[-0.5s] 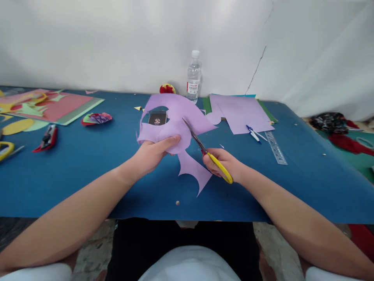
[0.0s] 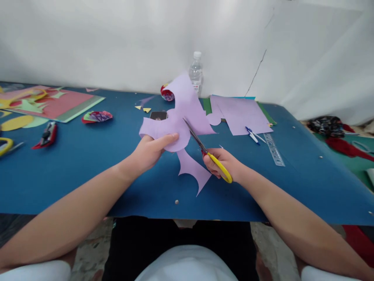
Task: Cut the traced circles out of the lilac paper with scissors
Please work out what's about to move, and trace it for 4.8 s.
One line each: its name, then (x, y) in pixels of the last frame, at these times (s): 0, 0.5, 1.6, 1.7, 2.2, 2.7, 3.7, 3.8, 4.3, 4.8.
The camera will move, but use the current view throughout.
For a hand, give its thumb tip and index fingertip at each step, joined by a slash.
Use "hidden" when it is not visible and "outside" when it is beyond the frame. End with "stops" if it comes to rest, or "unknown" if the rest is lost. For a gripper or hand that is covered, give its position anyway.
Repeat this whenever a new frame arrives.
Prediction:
left hand: (180, 132)/(180, 124) (178, 130)/(181, 129) (174, 128)/(169, 143) (175, 128)/(171, 141) (180, 133)/(177, 143) (184, 136)/(180, 147) (177, 129)/(173, 141) (176, 129)/(173, 140) (182, 134)/(180, 140) (180, 132)/(179, 138)

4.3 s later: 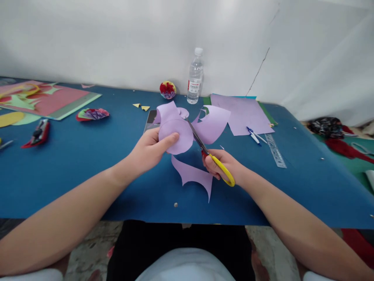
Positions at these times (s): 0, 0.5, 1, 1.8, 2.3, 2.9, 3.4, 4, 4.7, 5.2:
lilac paper with traced circle: (176, 133) (175, 131) (173, 129) (176, 133) (175, 131) (178, 138) (177, 141) (178, 139) (177, 138) (176, 137)
left hand: (183, 134)/(180, 141) (181, 132)/(179, 139) (175, 126)/(173, 134) (181, 131)/(180, 138) (179, 128)/(179, 133) (183, 139)/(181, 143) (184, 139)/(183, 142) (185, 135)/(181, 142) (181, 135)/(179, 139) (181, 132)/(179, 138)
right hand: (202, 157)/(208, 166) (200, 158)/(210, 166) (197, 161)/(209, 166) (203, 158)/(210, 168) (198, 162)/(210, 167) (202, 157)/(205, 168) (199, 162)/(204, 167) (201, 158)/(205, 167) (198, 162)/(210, 167) (196, 164)/(210, 167)

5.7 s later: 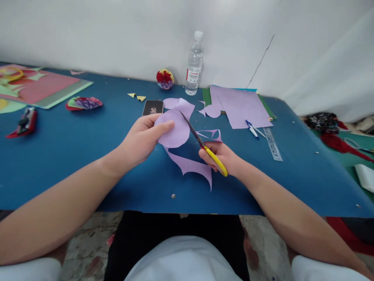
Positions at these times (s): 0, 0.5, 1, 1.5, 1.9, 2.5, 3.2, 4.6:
left hand: (178, 124)/(175, 130) (179, 126)/(178, 130) (178, 124)/(174, 131) (181, 129)/(174, 139) (182, 131)/(174, 138) (182, 136)/(180, 137) (178, 131)/(172, 137) (177, 132)/(172, 137)
right hand: (192, 157)/(207, 159) (190, 157)/(204, 159) (192, 155)/(205, 158) (193, 154)/(205, 156) (193, 153)/(205, 157) (198, 152)/(205, 160) stops

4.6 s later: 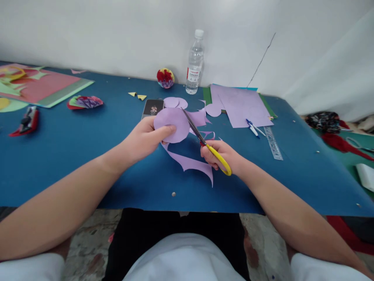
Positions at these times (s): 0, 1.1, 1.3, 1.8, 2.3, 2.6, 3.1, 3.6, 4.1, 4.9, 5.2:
yellow and red handled scissors: (205, 144) (203, 147) (203, 146) (202, 146) (202, 147) (201, 148) (200, 150) (200, 151) (200, 152) stops
lilac paper with traced circle: (172, 125) (174, 130) (175, 131) (177, 133) (177, 134) (178, 138) (178, 140) (178, 141) (179, 143) (178, 146) (179, 148)
left hand: (177, 131)/(172, 136) (182, 136)/(177, 140) (182, 137)/(175, 142) (185, 144)/(174, 148) (186, 147)/(177, 148) (183, 151)/(175, 154) (183, 149)/(174, 154) (183, 151)/(178, 154) (182, 155)/(173, 160) (182, 162)/(164, 161) (181, 162)/(165, 162)
right hand: (197, 150)/(205, 157) (190, 156)/(203, 157) (190, 157)/(202, 157) (190, 157)/(204, 158) (190, 159)/(204, 159) (190, 162)/(205, 161) (191, 163)/(205, 161) (190, 164)/(205, 162) stops

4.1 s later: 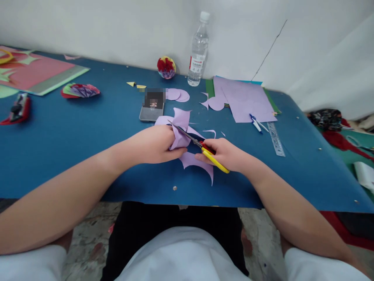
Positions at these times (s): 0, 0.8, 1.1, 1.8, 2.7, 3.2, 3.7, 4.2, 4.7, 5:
lilac paper with traced circle: (180, 137) (180, 140) (180, 142) (181, 145) (181, 145) (181, 146) (181, 146) (182, 145) (183, 139) (183, 129)
left hand: (184, 149)/(174, 154) (183, 156)/(164, 155) (182, 156)/(166, 156) (182, 160)/(162, 159) (181, 160)/(163, 160) (181, 161)/(161, 162) (178, 161)/(166, 163) (177, 162)/(182, 159) (182, 158)/(185, 154) (192, 143)/(190, 142)
right hand: (192, 159)/(208, 157) (194, 160)/(209, 157) (194, 160)/(210, 157) (194, 162)/(211, 158) (195, 163)/(210, 158) (197, 163)/(210, 158) (197, 163)/(210, 159) (199, 163)/(209, 159) (196, 160)/(211, 156) (196, 153)/(213, 149)

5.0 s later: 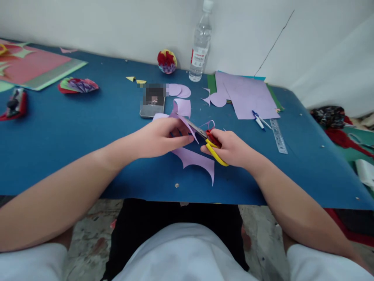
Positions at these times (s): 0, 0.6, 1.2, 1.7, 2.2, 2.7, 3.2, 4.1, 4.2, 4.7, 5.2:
yellow and red handled scissors: (207, 140) (209, 134) (208, 137) (208, 139) (210, 138) (211, 138) (211, 139) (232, 116) (236, 115) (234, 116) (232, 117)
lilac paper with traced circle: (185, 125) (186, 125) (178, 123) (179, 129) (176, 123) (173, 120) (175, 124) (194, 138) (196, 137) (199, 140) (200, 141)
left hand: (194, 140)/(191, 138) (194, 125)/(191, 124) (188, 117)/(183, 120) (191, 123)/(190, 124) (188, 117)/(185, 121) (186, 115)/(183, 118) (187, 120)/(183, 123) (200, 134)/(195, 141) (197, 132)/(192, 141) (198, 139)/(191, 147) (195, 142)/(195, 137)
right hand: (198, 150)/(215, 146) (198, 143)/(215, 141) (199, 149)/(215, 146) (200, 150)/(210, 151) (200, 151)/(212, 151) (201, 150)/(212, 151) (199, 150)/(213, 152) (203, 140)/(221, 131) (206, 136)/(225, 129) stops

